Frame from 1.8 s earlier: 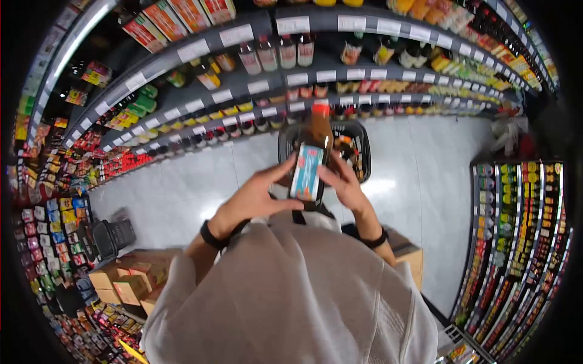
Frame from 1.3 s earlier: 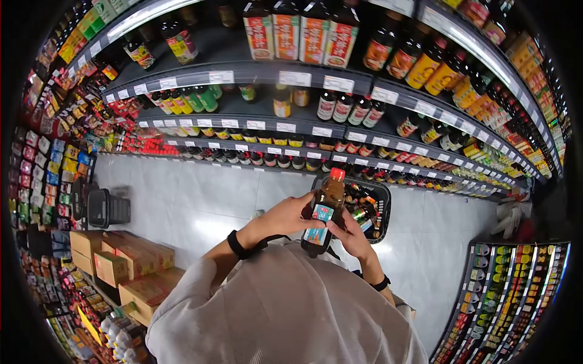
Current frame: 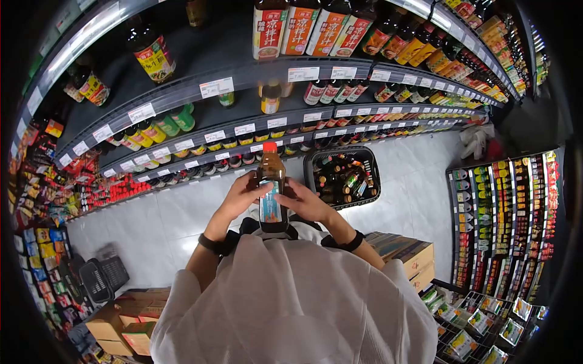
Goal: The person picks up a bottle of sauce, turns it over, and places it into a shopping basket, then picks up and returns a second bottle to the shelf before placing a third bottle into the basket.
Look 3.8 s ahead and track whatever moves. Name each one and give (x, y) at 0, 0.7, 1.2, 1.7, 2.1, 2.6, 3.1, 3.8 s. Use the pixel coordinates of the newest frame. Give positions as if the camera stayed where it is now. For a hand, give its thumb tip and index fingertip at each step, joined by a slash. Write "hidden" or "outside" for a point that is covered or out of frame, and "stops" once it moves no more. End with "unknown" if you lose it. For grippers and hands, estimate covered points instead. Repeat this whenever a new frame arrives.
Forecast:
dark sauce bottle with red cap and blue label: (271, 191) (276, 199) (272, 193) (269, 182) (269, 186) (271, 185) (273, 183) (263, 180)
left hand: (271, 184)/(268, 177) (278, 199)/(273, 185) (273, 196)/(271, 166) (266, 200)/(257, 159) (266, 204)/(257, 165) (265, 204)/(258, 165) (263, 205)/(256, 162) (247, 188)/(247, 160)
right hand: (276, 198)/(273, 183) (277, 209)/(271, 191) (277, 203)/(275, 192) (274, 193)/(272, 178) (279, 203)/(275, 182) (287, 207)/(280, 179) (288, 202)/(280, 178) (277, 200)/(270, 176)

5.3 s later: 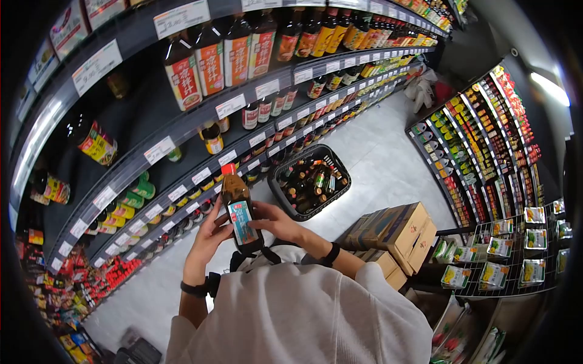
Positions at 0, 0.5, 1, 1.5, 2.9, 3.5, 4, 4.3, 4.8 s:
dark sauce bottle with red cap and blue label: (240, 212) (262, 197) (309, 172) (306, 183) (259, 225) (260, 235) (263, 235) (259, 237) (242, 252)
left hand: (232, 227)/(220, 197) (256, 213)/(244, 185) (303, 185)/(291, 159) (273, 212)/(260, 193) (256, 253)/(243, 239) (264, 243)/(250, 227) (266, 243)/(253, 228) (263, 246)/(250, 232) (231, 261)/(224, 251)
right hand: (250, 225)/(244, 205) (272, 213)/(265, 191) (314, 183)/(304, 167) (310, 196)/(299, 183) (269, 237)/(257, 217) (277, 242)/(263, 226) (280, 242)/(267, 226) (276, 237)/(265, 223) (259, 255)/(246, 239)

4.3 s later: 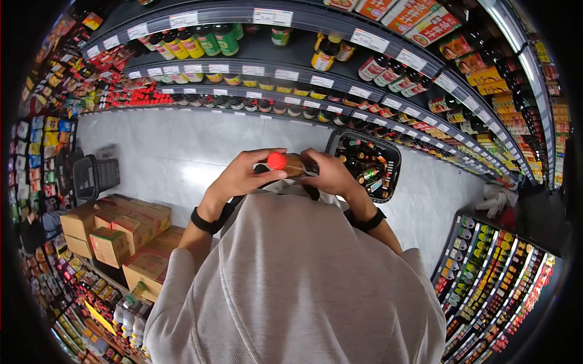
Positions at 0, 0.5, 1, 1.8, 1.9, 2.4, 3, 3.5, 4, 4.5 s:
dark sauce bottle with red cap and blue label: (289, 166) (261, 164) (249, 185) (277, 245) (279, 249) (265, 241) (268, 231) (269, 225) (275, 234) (313, 240)
left hand: (285, 177)/(286, 154) (244, 162)/(248, 148) (236, 159)/(242, 148) (281, 248)/(268, 205) (285, 251)/(274, 210) (272, 247)/(261, 208) (275, 235)/(264, 197) (273, 229)/(260, 189) (281, 237)/(269, 195) (317, 249)/(319, 218)
right hand: (301, 181)/(304, 160) (272, 180)/(275, 157) (252, 204)/(265, 183) (282, 242)/(282, 237) (286, 243)/(282, 239) (278, 237)/(270, 230) (281, 230)/(275, 219) (280, 238)/(273, 232) (278, 254)/(277, 228) (304, 253)/(310, 232)

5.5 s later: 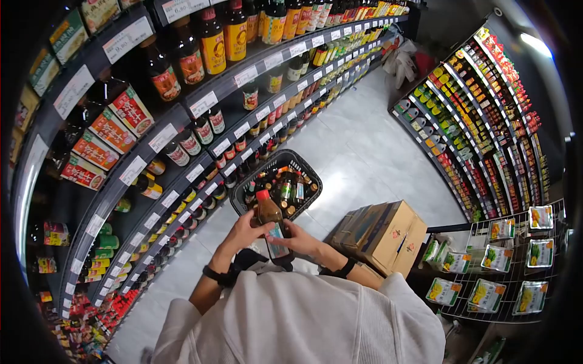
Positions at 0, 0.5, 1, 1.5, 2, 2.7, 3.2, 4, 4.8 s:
dark sauce bottle with red cap and blue label: (273, 230) (299, 203) (350, 173) (346, 169) (321, 175) (332, 161) (370, 132) (364, 119) (341, 129)
left hand: (273, 226)/(267, 214) (298, 198)/(292, 193) (350, 173)/(336, 166) (347, 170)/(331, 163) (320, 178)/(306, 169) (332, 162)/(316, 158) (372, 133)/(356, 130) (372, 115)/(346, 111) (298, 184)/(288, 180)
right hand: (271, 240)/(272, 226) (299, 210)/(297, 201) (357, 175)/(347, 174) (355, 174)/(343, 168) (331, 180)/(320, 172) (341, 163)/(328, 165) (377, 132)/(362, 131) (372, 123)/(352, 117) (345, 130)/(340, 127)

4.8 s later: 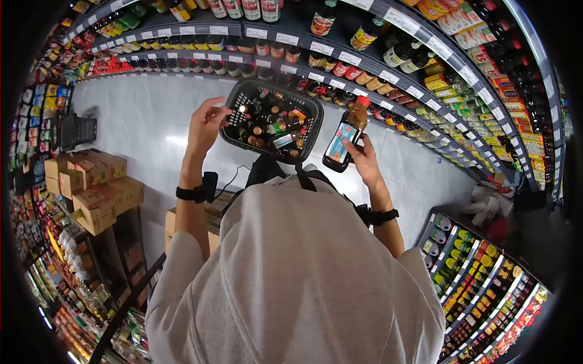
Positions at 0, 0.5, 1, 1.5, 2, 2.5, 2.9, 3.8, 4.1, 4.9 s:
dark sauce bottle with red cap and blue label: (345, 136) (313, 133) (309, 122) (279, 100) (146, 95) (99, 112) (87, 99) (90, 79) (79, 93) (75, 118)
left hand: (224, 110)/(225, 99) (222, 117)/(224, 112) (223, 88)/(226, 79) (244, 82)/(248, 59) (128, 99)/(137, 68) (83, 115)/(89, 91) (79, 99)/(83, 82) (82, 76)/(88, 67) (76, 89)/(83, 80) (73, 112)/(79, 102)
right hand: (345, 140)/(350, 136) (311, 134)/(318, 133) (308, 127)/(313, 122) (282, 109)/(287, 97) (157, 103)/(163, 91) (105, 111)/(112, 105) (83, 106)/(93, 94) (85, 86)/(102, 73) (71, 102)/(82, 88) (68, 126)/(78, 117)

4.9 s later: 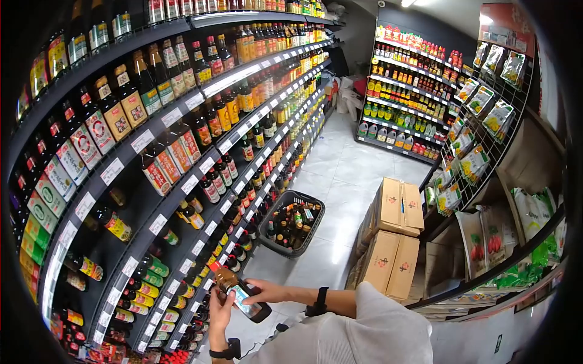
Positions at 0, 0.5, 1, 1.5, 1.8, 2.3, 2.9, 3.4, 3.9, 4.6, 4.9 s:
dark sauce bottle with red cap and blue label: (240, 294) (249, 294) (250, 293) (247, 297) (246, 305) (250, 315) (202, 353) outside outside outside outside
left hand: (233, 293)/(226, 286) (242, 294)/(232, 286) (244, 294)/(235, 287) (246, 298)/(230, 290) (248, 307)/(234, 303) (253, 316)/(243, 318) (199, 354)/(197, 355) outside outside outside outside
right hand: (245, 301)/(241, 291) (256, 306)/(249, 297) (259, 304)/(255, 296) (259, 304)/(248, 295) (260, 310)/(245, 301) (264, 319)/(248, 312) (212, 359)/(203, 348) outside outside/(176, 362) outside outside

